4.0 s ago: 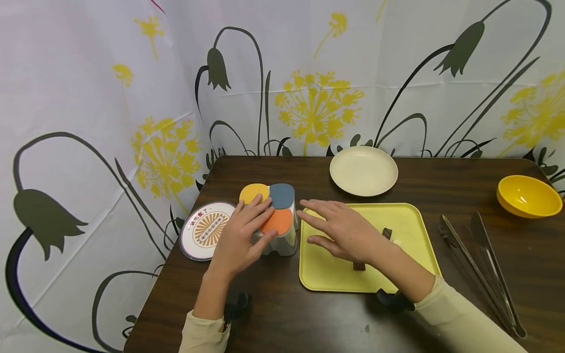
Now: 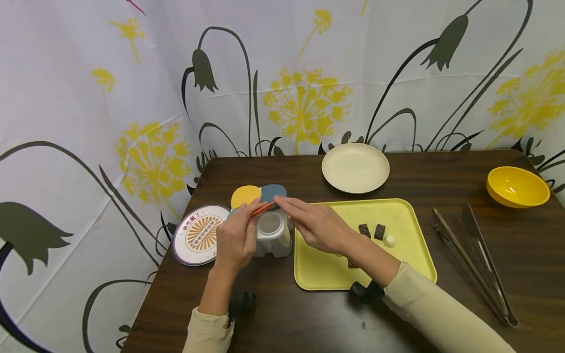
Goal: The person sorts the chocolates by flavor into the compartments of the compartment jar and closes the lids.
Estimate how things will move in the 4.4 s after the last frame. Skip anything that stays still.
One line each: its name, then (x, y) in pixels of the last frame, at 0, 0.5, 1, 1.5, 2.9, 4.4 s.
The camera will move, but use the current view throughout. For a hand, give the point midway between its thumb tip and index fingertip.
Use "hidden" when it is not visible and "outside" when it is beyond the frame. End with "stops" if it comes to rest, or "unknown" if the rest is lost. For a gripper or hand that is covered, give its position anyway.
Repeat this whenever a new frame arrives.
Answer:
metal tongs: (475, 262) (475, 262) (475, 262) (475, 262) (474, 254) (453, 240)
right hand: (272, 211) (272, 212) (276, 219) (305, 222) (464, 245) (440, 240)

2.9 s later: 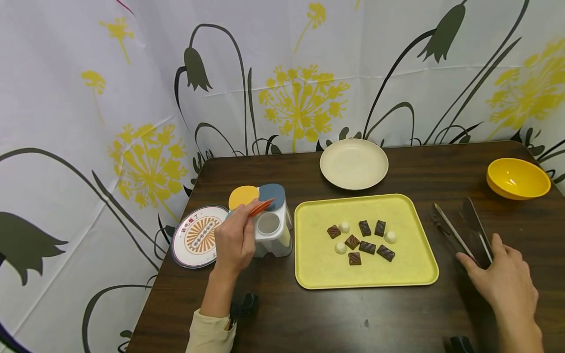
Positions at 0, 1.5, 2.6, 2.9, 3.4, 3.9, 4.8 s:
metal tongs: (474, 249) (453, 236) (388, 240) (383, 239) (382, 238) (388, 233) (388, 238)
right hand: (464, 240) (440, 235) (381, 240) (379, 240) (379, 241) (382, 236) (384, 243)

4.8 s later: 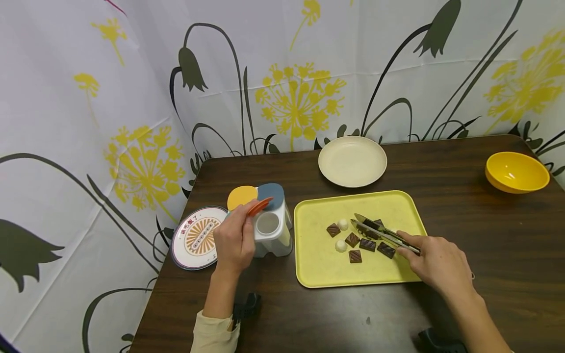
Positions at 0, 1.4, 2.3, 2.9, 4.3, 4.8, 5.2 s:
metal tongs: (388, 235) (349, 220) (297, 222) (293, 226) (323, 224) (385, 232) (397, 231)
rectangular dark chocolate: (364, 227) (324, 211) (272, 216) (266, 221) hidden hidden hidden
right hand: (384, 240) (349, 227) (300, 224) (294, 228) (324, 228) (383, 236) (396, 237)

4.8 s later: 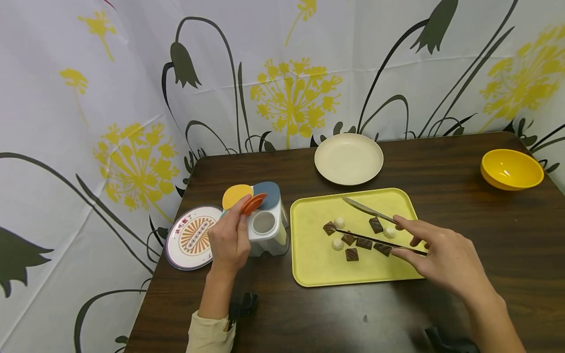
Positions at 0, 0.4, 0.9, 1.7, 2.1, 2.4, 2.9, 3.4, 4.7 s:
metal tongs: (381, 230) (393, 230) (394, 231) (397, 230) (397, 228) (390, 222) (357, 220) (309, 226) (287, 226)
rectangular dark chocolate: (376, 225) (376, 225) (376, 225) (375, 222) (374, 217) (368, 210) (332, 212) (284, 223) (262, 223)
right hand: (379, 235) (393, 235) (391, 234) (392, 235) (391, 233) (387, 228) (359, 226) (313, 229) (289, 227)

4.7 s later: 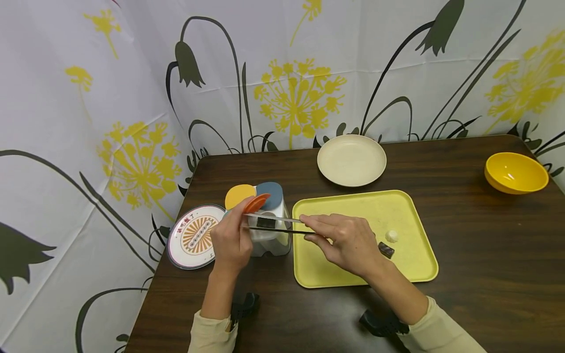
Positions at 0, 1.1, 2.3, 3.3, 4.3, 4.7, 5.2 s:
metal tongs: (290, 227) (310, 231) (413, 252) (418, 254) (411, 243) (388, 234) (343, 225)
rectangular dark chocolate: (386, 250) (386, 250) (386, 250) (386, 245) (378, 231) (353, 223) (309, 220)
right hand: (292, 228) (312, 232) (411, 257) (416, 259) (413, 250) (390, 239) (349, 228)

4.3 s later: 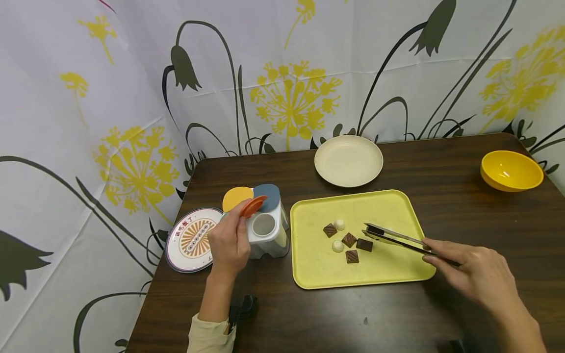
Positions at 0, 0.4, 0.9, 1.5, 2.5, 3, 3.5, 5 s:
metal tongs: (408, 242) (384, 233) (339, 225) (302, 225) (296, 227) (337, 209) (388, 224) (398, 247)
rectangular dark chocolate: (375, 230) (349, 224) (305, 221) (269, 222) hidden hidden hidden hidden
right hand: (410, 249) (386, 238) (345, 229) (306, 227) (298, 228) (338, 215) (388, 230) (394, 250)

